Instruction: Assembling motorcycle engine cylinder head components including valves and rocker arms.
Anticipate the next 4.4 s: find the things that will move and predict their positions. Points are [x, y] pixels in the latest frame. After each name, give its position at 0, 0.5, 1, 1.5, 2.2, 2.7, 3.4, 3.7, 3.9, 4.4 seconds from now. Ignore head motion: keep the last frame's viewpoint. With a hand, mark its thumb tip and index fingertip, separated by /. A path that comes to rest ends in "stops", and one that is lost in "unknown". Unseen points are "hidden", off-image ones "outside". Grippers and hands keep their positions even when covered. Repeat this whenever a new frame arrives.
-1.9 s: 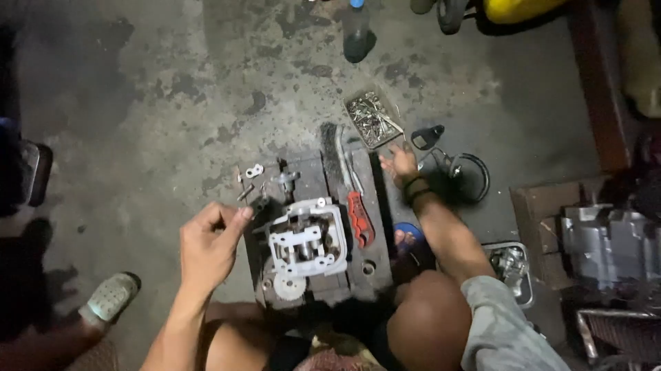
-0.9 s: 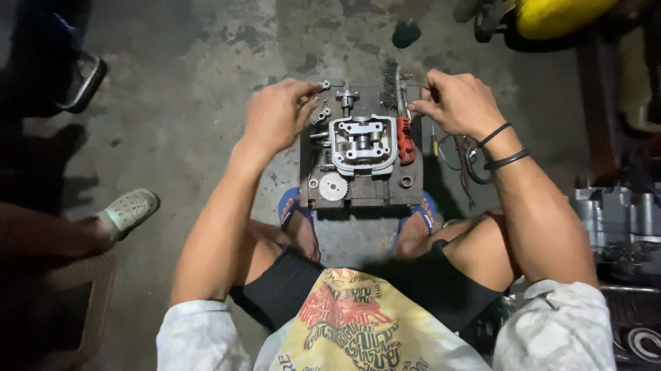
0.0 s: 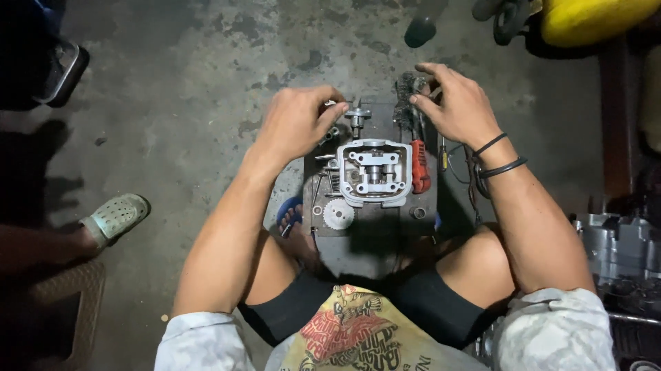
short flanged steel camshaft: [357, 118] [357, 118] [357, 118] [361, 102] [398, 74] [466, 26] hidden hidden hidden hidden
left hand: [349, 107]/[345, 103] [327, 108]/[333, 97] [337, 106]/[337, 106] [342, 84]/[343, 95] [379, 73]/[376, 67] [375, 76]/[378, 75] [341, 104]/[343, 92] [337, 104]/[340, 89] [335, 106]/[329, 90] [312, 138]/[311, 131]
right hand: [414, 98]/[419, 66] [450, 114]/[451, 93] [445, 120]/[448, 100] [444, 120]/[447, 101] [399, 97]/[403, 103] [475, 45]/[468, 61] [433, 122]/[437, 134] [456, 106]/[461, 111] [476, 78]/[486, 62] [448, 143]/[453, 120]

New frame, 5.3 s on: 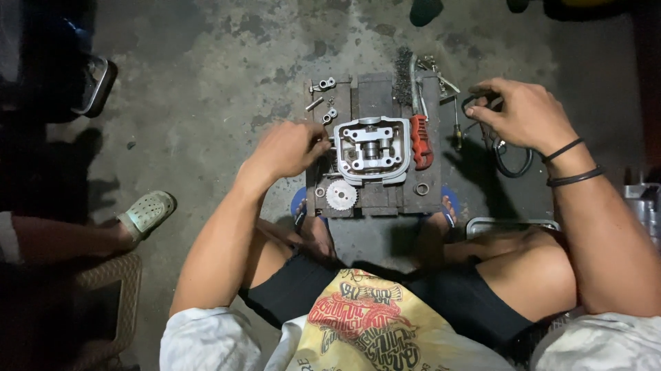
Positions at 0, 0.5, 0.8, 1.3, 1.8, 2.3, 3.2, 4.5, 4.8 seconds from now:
silver engine cylinder head: [372, 150] [376, 150] [376, 150] [377, 149] [380, 142] [303, 118] [254, 115] [288, 115] [308, 115]
steel engine valve: hidden hidden hidden hidden hidden hidden hidden [416, 102] [405, 119]
left hand: [326, 143]/[318, 145] [386, 180]/[378, 116] [393, 176]/[384, 123] [388, 172]/[382, 128] [392, 165]/[380, 116] [260, 124]/[272, 128] [196, 116]/[235, 105] [234, 133]/[273, 105] [248, 131]/[295, 97]
right hand: [471, 111]/[479, 87] [469, 116]/[472, 90] [467, 120]/[473, 91] [472, 118]/[477, 90] [482, 112]/[486, 84] [421, 117]/[418, 93] [341, 170]/[345, 149] [455, 108]/[453, 99] [449, 126]/[447, 113]

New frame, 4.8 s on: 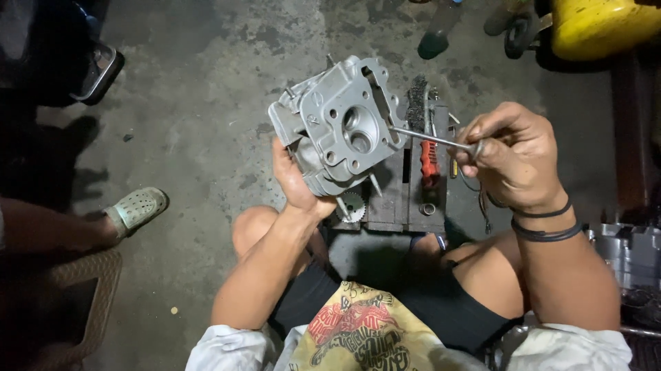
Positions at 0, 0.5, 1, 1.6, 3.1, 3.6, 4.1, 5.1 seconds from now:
silver engine cylinder head: [337, 126] [355, 132] [366, 137] [361, 135] [356, 131] [355, 138] [363, 145] [362, 146]
steel engine valve: [436, 139] [402, 142] [409, 148] [406, 144] [439, 135] [408, 143] [407, 150] [401, 156]
left hand: [279, 134]/[327, 108] [305, 131]/[355, 112] [319, 131]/[366, 114] [313, 129]/[361, 114] [306, 129]/[350, 111] [304, 134]/[353, 118] [310, 139]/[360, 123] [323, 128]/[375, 115]
right hand: [478, 149]/[475, 138] [441, 153]/[439, 140] [440, 154]/[438, 144] [443, 150]/[439, 140] [481, 152]/[477, 141] [456, 160]/[446, 149] [442, 163]/[433, 152] [429, 172]/[424, 165]

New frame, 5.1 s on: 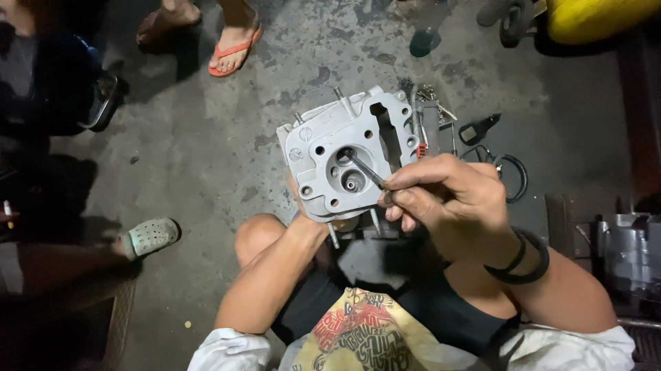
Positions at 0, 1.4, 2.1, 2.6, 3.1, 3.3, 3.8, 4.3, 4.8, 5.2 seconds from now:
silver engine cylinder head: [346, 158] [355, 159] [366, 168] [363, 167] [365, 166] [333, 133] [201, 128] [225, 143] [361, 194] [374, 186]
steel engine valve: [370, 173] [383, 168] [386, 176] [381, 165] [383, 163] [340, 130] [193, 118] [220, 140] [360, 207] [377, 193]
dark-headed engine valve: hidden hidden hidden hidden hidden hidden [324, 188] [327, 169] [493, 131] [413, 222]
left hand: [305, 143]/[356, 125] [310, 148]/[364, 133] [310, 155]/[366, 142] [304, 156]/[361, 138] [280, 156]/[327, 121] [258, 151]/[298, 109] [172, 156]/[213, 111] [167, 175]/[202, 131] [229, 165]/[258, 139] [240, 160]/[274, 136]
right hand: [398, 188]/[394, 180] [411, 176]/[408, 167] [389, 176]/[411, 110] [382, 161]/[394, 116] [384, 159]/[396, 114] [417, 111]/[423, 62] [339, 182]/[336, 176] [346, 154]/[340, 149] [516, 116]/[547, 116] [437, 236]/[452, 223]

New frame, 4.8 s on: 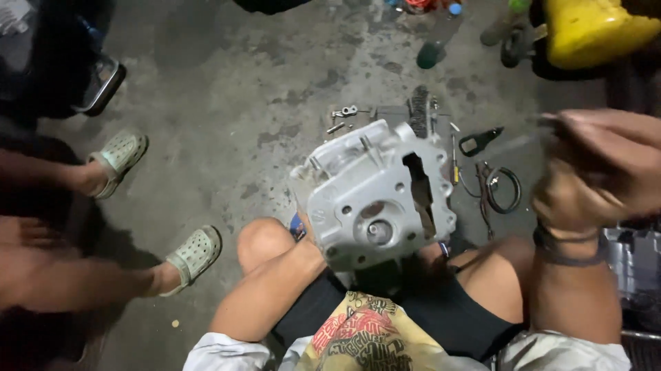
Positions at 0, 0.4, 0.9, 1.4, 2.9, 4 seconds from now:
silver engine cylinder head: [374, 196] [388, 188] [380, 185] [382, 179] [381, 167] [378, 141]
steel engine valve: [372, 208] [390, 195] [385, 196] [390, 184] [406, 161] hidden
dark-headed engine valve: [525, 138] [448, 221] [432, 208] [439, 194] [417, 177] hidden
left hand: [244, 158]/[274, 134] [257, 153]/[292, 133] [274, 163]/[309, 146] [283, 164]/[319, 150] [340, 148]/[391, 144] [331, 136]/[377, 124]
right hand: [546, 126]/[576, 127] [469, 235]/[488, 222] [447, 226]/[461, 210] [447, 212]/[448, 210] [414, 211]/[421, 188] [398, 197]/[417, 141]

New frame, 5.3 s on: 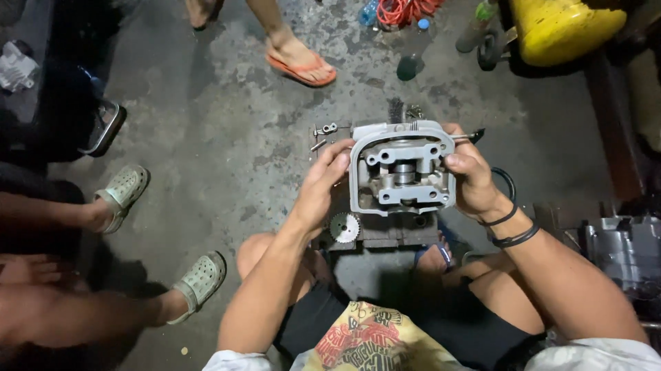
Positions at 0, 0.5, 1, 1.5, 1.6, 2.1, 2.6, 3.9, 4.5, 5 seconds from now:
silver engine cylinder head: [402, 170] [396, 160] [434, 126] [401, 162] [386, 176] [376, 184] stops
dark coiled valve spring: hidden hidden hidden hidden hidden [297, 194] [311, 193] [367, 173] [350, 174] [356, 186]
left hand: [343, 157]/[352, 140] [352, 154]/[348, 149] [362, 187]/[363, 169] [325, 169]/[327, 156] [315, 168]/[316, 157] [301, 194]/[299, 192] [311, 198]/[308, 191] [368, 185]/[352, 155] [349, 187]/[348, 167] [356, 199]/[356, 182]
right hand: [449, 158]/[430, 130] [425, 148]/[413, 145] [471, 110]/[474, 103] [420, 144]/[423, 135] [399, 157]/[404, 146] [387, 162]/[391, 163] [392, 161]/[393, 168] [382, 181]/[377, 154] [383, 177]/[384, 157] [426, 164]/[429, 143]

